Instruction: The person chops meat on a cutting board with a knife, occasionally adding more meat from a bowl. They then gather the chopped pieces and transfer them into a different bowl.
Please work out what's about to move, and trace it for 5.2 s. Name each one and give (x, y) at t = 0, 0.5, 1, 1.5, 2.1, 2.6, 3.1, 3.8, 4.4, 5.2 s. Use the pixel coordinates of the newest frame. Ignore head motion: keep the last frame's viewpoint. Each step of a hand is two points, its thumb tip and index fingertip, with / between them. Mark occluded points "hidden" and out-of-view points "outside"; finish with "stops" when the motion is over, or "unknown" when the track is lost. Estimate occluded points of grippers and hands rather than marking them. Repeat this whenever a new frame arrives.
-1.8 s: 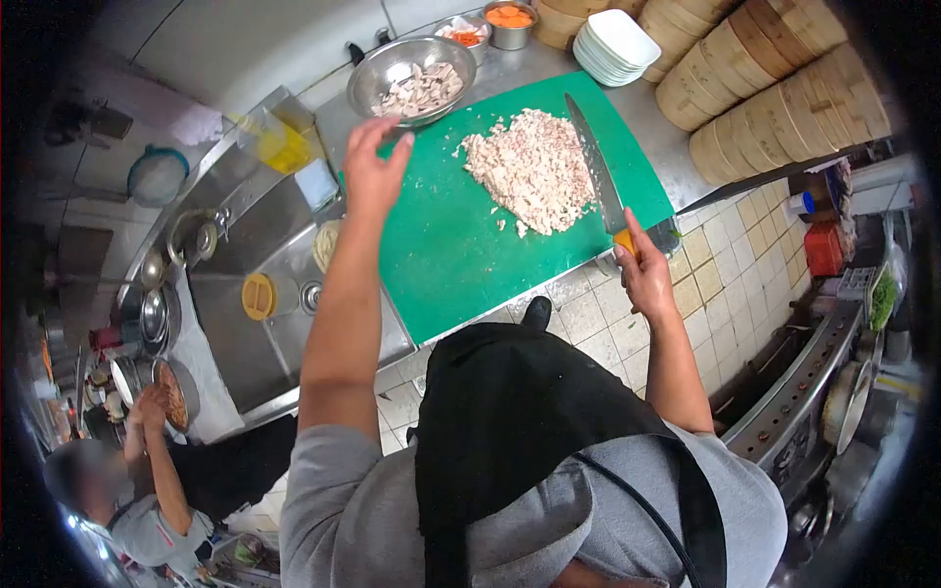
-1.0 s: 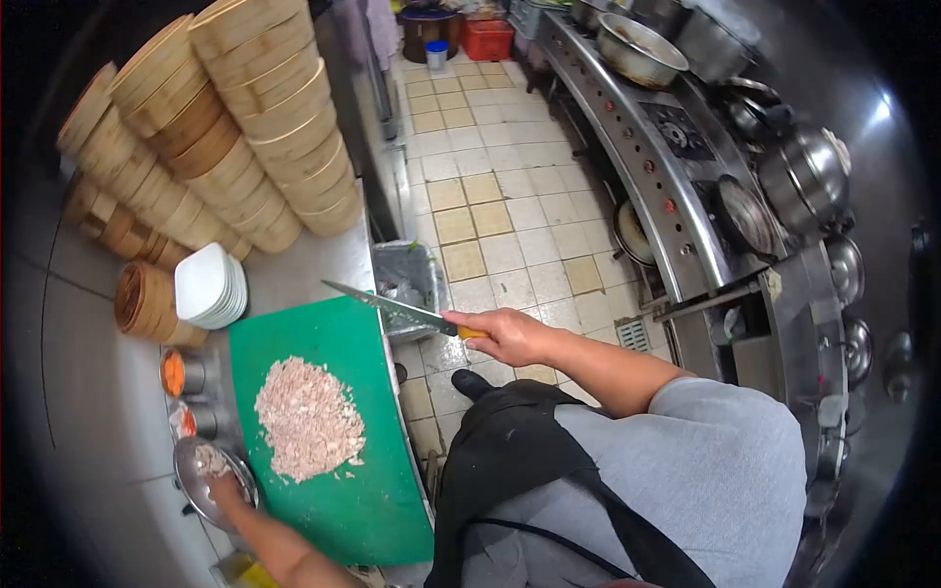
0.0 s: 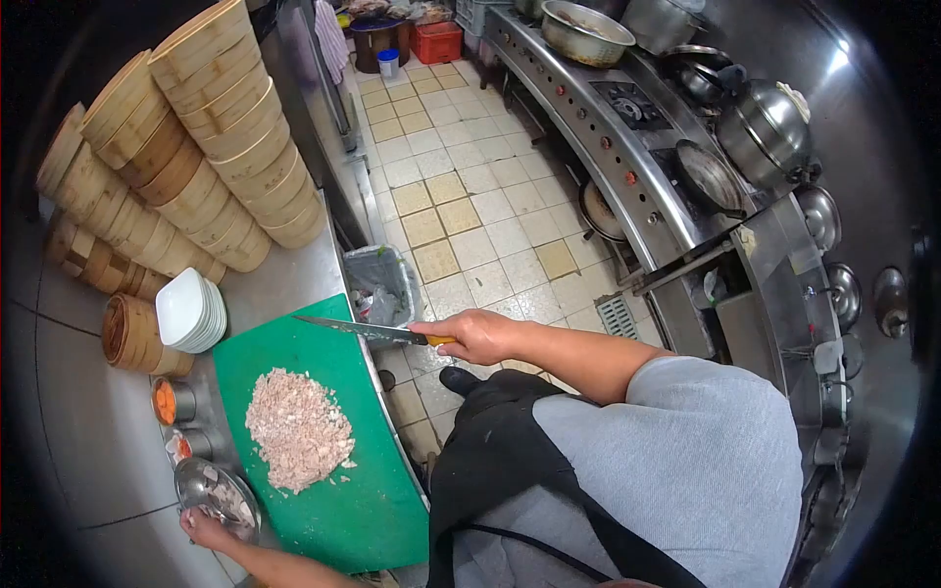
knife with yellow handle: (379, 331) (350, 380) (346, 412) (344, 422) (321, 488) (312, 499) (327, 484) (324, 501) (316, 496) (325, 514)
handful of meat pieces: (191, 519) (318, 507) (312, 492) (308, 483) (316, 509) (325, 511) (324, 508) (331, 508) (328, 503) (336, 513)
left hand: (192, 506)/(188, 506) (319, 502)/(304, 497) (315, 482)/(292, 484) (312, 474)/(292, 477) (331, 501)/(304, 508) (335, 505)/(322, 508) (317, 506)/(299, 515) (340, 507)/(336, 509) (342, 507)/(337, 509) (346, 516)/(342, 519)
right hand: (441, 354)/(408, 327) (413, 394)/(375, 371) (417, 423)/(377, 399) (418, 436)/(374, 413) (377, 471)/(334, 467) (369, 477)/(326, 482) (374, 463)/(337, 470) (379, 472)/(344, 482) (376, 464)/(339, 474) (379, 483)/(342, 494)

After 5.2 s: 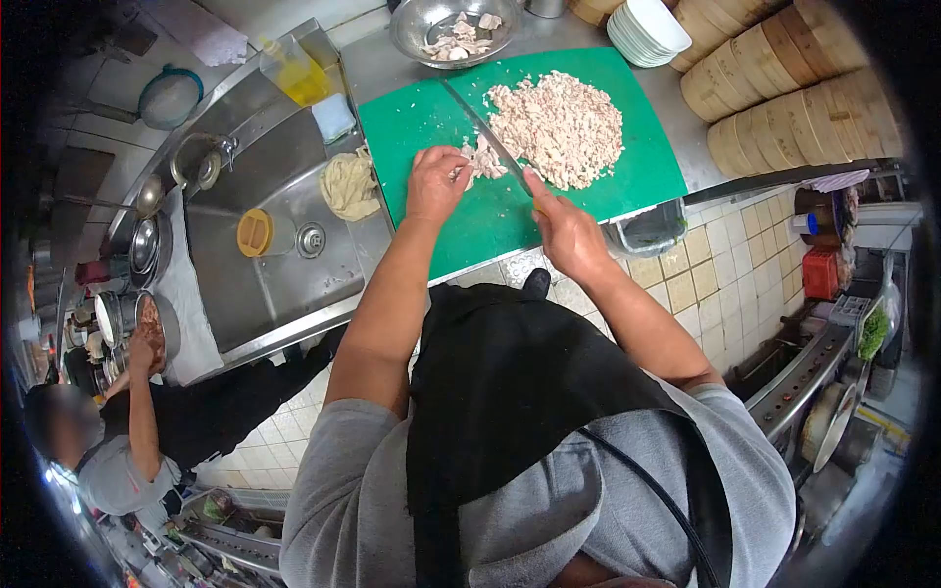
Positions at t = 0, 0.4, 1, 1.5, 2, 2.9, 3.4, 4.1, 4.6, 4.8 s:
knife with yellow handle: (497, 147) (487, 168) (477, 171) (498, 163) (467, 181) (468, 185) (463, 194) (466, 188) (478, 187) (476, 173)
handful of meat pieces: (479, 159) (467, 167) (465, 169) (465, 169) (464, 171) (461, 171) (461, 170) (456, 173) (469, 162) (461, 165)
left hand: (467, 169)/(464, 164) (462, 178)/(456, 162) (457, 182)/(456, 170) (453, 191)/(447, 164) (456, 192)/(451, 178) (447, 196)/(443, 189) (444, 201)/(442, 195) (375, 195)/(373, 188) (373, 202)/(371, 195) (371, 203)/(369, 199)
right hand: (540, 217)/(529, 172) (535, 231)/(519, 190) (527, 230)/(507, 189) (543, 220)/(528, 179) (520, 230)/(502, 185) (522, 238)/(501, 197) (522, 246)/(500, 204) (523, 245)/(503, 200) (532, 242)/(513, 198) (529, 235)/(515, 190)

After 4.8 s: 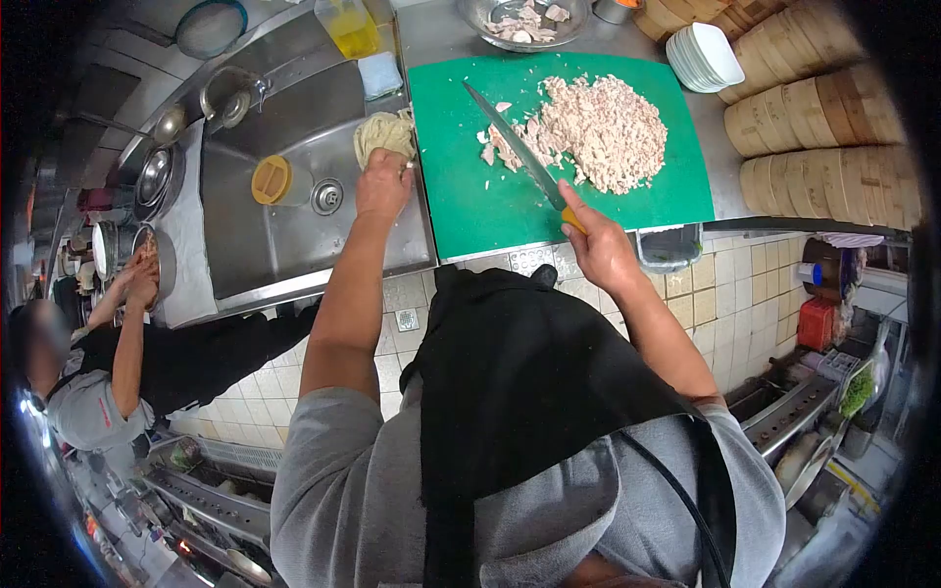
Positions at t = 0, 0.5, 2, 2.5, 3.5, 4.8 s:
knife with yellow handle: (526, 157) (552, 138) (596, 147) (583, 138) (554, 148) (563, 143)
handful of meat pieces: (510, 147) (510, 147) (545, 133) (535, 131) (536, 146) (538, 148)
left hand: (406, 168)/(404, 163) (424, 153)/(419, 150) (548, 151)/(540, 120) (554, 143)/(513, 107) (530, 146)/(529, 138) (524, 147)/(523, 140)
right hand: (567, 229)/(562, 182) (580, 208)/(582, 162) (612, 221)/(622, 178) (605, 206)/(610, 161) (590, 218)/(583, 176) (590, 206)/(586, 162)

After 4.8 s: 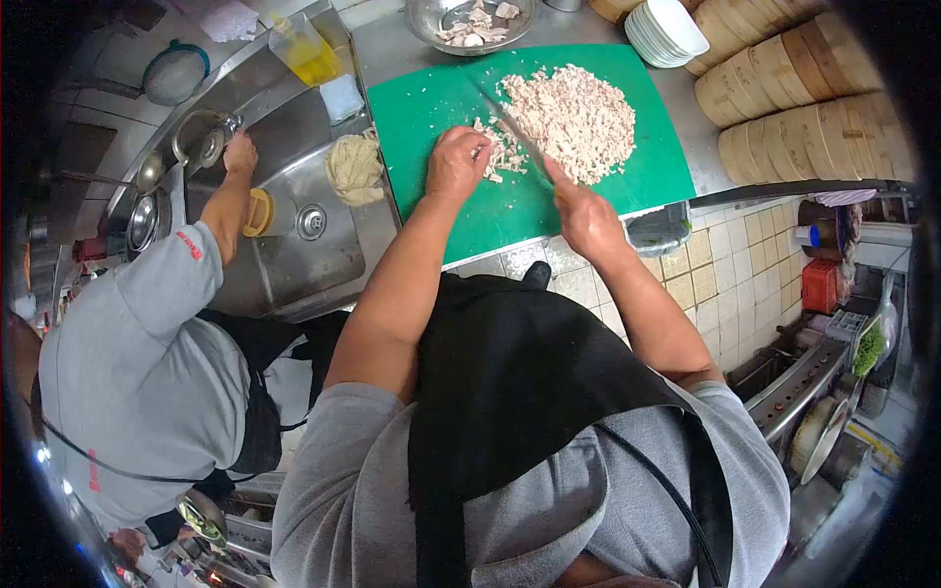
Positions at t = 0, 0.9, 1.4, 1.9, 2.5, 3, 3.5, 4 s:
knife with yellow handle: (523, 141) (503, 148) (503, 139) (526, 135) (498, 155) (494, 160) (515, 138) (524, 131)
left hand: (488, 151)/(486, 144) (485, 154)/(479, 143) (482, 157)/(475, 151) (489, 171)/(483, 135) (479, 164)/(475, 155) stops
right hand: (560, 200)/(550, 157) (548, 211)/(533, 171) (547, 209)/(535, 163) (558, 202)/(554, 155) (544, 216)/(532, 171) (543, 213)/(529, 171) (558, 208)/(547, 163) (567, 206)/(555, 163)

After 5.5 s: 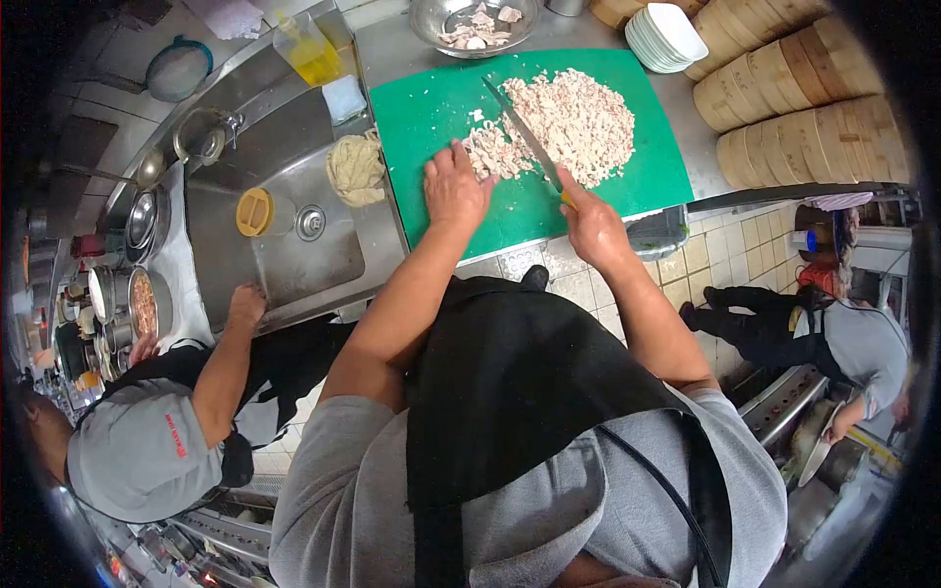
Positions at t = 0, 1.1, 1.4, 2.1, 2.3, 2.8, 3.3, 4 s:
knife with yellow handle: (532, 143) (496, 153) (498, 161) (557, 136) (576, 140) (554, 129) (524, 146) (510, 148)
handful of meat pieces: (497, 151) (493, 152) (493, 152) (505, 146) (521, 135) (506, 143) (497, 149) (493, 153)
left hand: (492, 180)/(451, 145) (474, 166)/(470, 163) (473, 169)/(470, 167) (538, 186)/(464, 121) (552, 179)/(495, 114) (506, 153)/(497, 125) (492, 160)/(490, 148) (487, 161)/(481, 144)
right hand: (567, 209)/(562, 166) (543, 217)/(528, 174) (545, 221)/(529, 181) (584, 207)/(587, 161) (595, 215)/(605, 170) (577, 211)/(584, 165) (555, 215)/(548, 169) (552, 205)/(544, 161)

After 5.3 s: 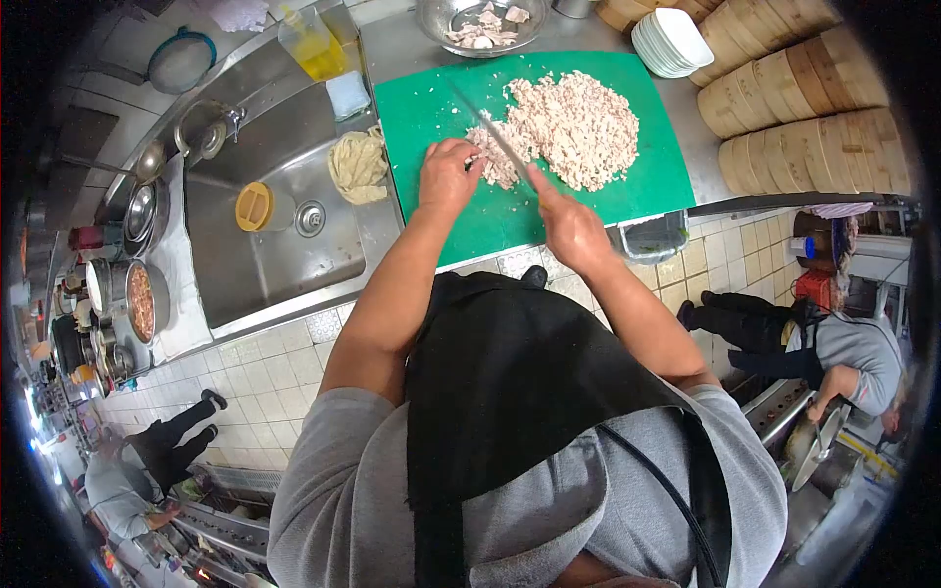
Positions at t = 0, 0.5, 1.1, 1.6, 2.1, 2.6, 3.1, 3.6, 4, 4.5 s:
knife with yellow handle: (500, 141) (497, 139) (494, 164) (492, 169) (487, 167) (479, 164) (477, 183) (505, 157) (502, 163) (547, 142)
left hand: (484, 162)/(476, 154) (481, 167)/(475, 158) (475, 177)/(470, 169) (471, 177)/(468, 171) (418, 179)/(414, 178) (423, 180)/(418, 178) (422, 181)/(417, 180) (423, 183)/(419, 183) (422, 184)/(417, 183) (461, 153)/(416, 105)
right hand: (545, 207)/(537, 161) (544, 213)/(536, 166) (545, 224)/(530, 180) (537, 225)/(526, 178) (538, 230)/(524, 184) (536, 234)/(523, 186) (537, 241)/(523, 196) (549, 223)/(538, 177) (548, 222)/(533, 179) (572, 210)/(577, 166)

